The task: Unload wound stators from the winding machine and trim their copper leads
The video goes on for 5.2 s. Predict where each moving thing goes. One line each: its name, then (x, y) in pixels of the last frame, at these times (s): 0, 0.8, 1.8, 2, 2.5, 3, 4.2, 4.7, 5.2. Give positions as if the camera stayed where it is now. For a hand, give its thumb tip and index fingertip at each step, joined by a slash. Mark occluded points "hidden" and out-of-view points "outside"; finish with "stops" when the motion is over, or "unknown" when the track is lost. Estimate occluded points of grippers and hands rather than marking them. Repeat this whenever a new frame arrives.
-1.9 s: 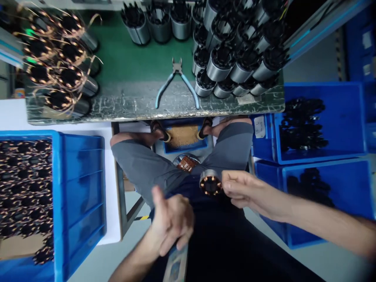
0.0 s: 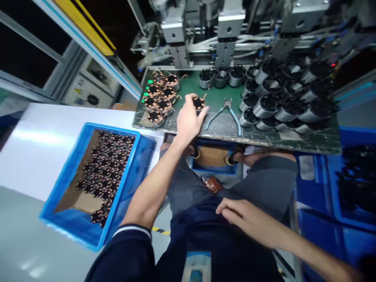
copper-wound stator: (154, 118) (156, 140) (205, 180) (222, 193) (210, 178) (194, 171) (215, 200) (220, 208) (221, 198)
left hand: (208, 108)/(196, 97) (170, 139)/(160, 138) unknown
right hand: (222, 211)/(218, 215) (223, 195)/(214, 187) (246, 211)/(239, 213) (239, 207)/(250, 224) (241, 221)/(253, 236) (231, 223)/(241, 235) (242, 185)/(243, 180) (250, 192)/(254, 193) (244, 198)/(236, 185)

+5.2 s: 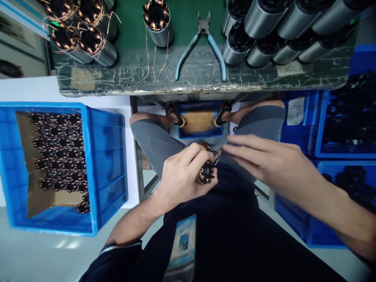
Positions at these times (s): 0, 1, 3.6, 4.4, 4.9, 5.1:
copper-wound stator: (205, 167) (228, 172) (158, 55) stops
copper-wound stator: (97, 46) (97, 46) (64, 36) (168, 154) (158, 170) (124, 137)
left hand: (213, 170)/(213, 162) (217, 204)/(214, 183) (102, 52)/(92, 54) (179, 166)/(194, 148) (200, 194)/(182, 157) (130, 127)/(141, 126)
right hand: (232, 161)/(221, 148) (244, 172)/(253, 184) (218, 185)/(207, 173) (216, 147)/(191, 136) (233, 216)/(236, 214) (217, 207)/(209, 212)

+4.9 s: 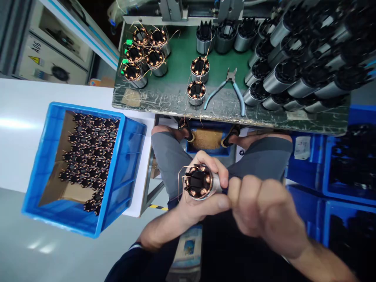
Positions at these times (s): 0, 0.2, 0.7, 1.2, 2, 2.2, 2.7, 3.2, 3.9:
copper-wound stator: (201, 182) (173, 152) (214, 181) (213, 171) (219, 175) (220, 178) (214, 187) (217, 185) (223, 193)
left hand: (235, 205)/(215, 174) (185, 147)/(183, 145) (232, 223)/(229, 169) (216, 177)/(222, 163) (231, 186)/(226, 148) (233, 187)/(224, 154) (236, 198)/(227, 178) (223, 185)/(224, 177) unknown
right hand: (263, 221)/(260, 225) (235, 223)/(226, 227) (234, 200)/(240, 219) (249, 227)/(272, 235) (221, 173)/(219, 162) (224, 169)/(224, 168) (252, 168)/(252, 166) (245, 175)/(230, 167) (248, 204)/(262, 217)

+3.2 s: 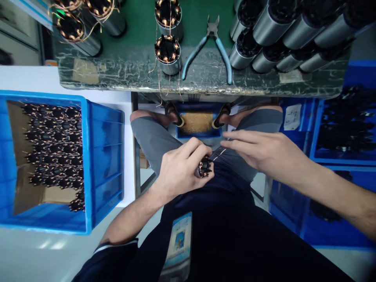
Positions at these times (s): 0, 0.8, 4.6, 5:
copper-wound stator: (203, 166) (211, 173) (139, 19) (139, 19)
copper-wound stator: (77, 33) (77, 33) (186, 158) (212, 172)
right hand: (233, 151)/(217, 145) (237, 182)/(252, 193) (225, 227)/(220, 221) (234, 173)/(246, 188)

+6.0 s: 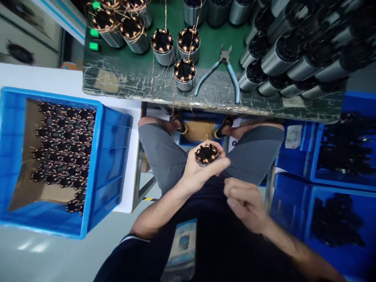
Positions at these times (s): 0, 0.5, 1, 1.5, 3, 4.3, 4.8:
copper-wound stator: (207, 155) (223, 175) (205, 180) (215, 180) hidden (158, 74) (159, 71)
left hand: (235, 164)/(220, 153) (244, 192)/(230, 143) (226, 189)/(218, 172) (218, 175)/(216, 170) (237, 200)/(248, 198) (168, 82)/(150, 60) (136, 49)/(124, 31)
right hand: (227, 198)/(243, 209) (227, 166)/(225, 165) (247, 164)/(250, 164) (229, 175)/(215, 152) (259, 222)/(262, 224) (233, 190)/(229, 183) unknown

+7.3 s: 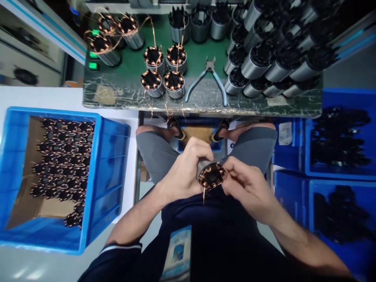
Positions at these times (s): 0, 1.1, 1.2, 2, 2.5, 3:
copper-wound stator: (211, 175) (179, 157) (193, 167) (210, 200) (203, 188) (213, 209)
left hand: (222, 184)/(212, 159) (201, 162)/(192, 152) (216, 180)/(203, 148) (225, 204)/(220, 185) (216, 189)/(214, 179) (224, 202)/(221, 192)
right hand: (228, 183)/(231, 189) (217, 213)/(230, 217) (231, 193)/(234, 195) (227, 174)/(229, 177) (233, 183)/(219, 176) (231, 197)/(239, 203)

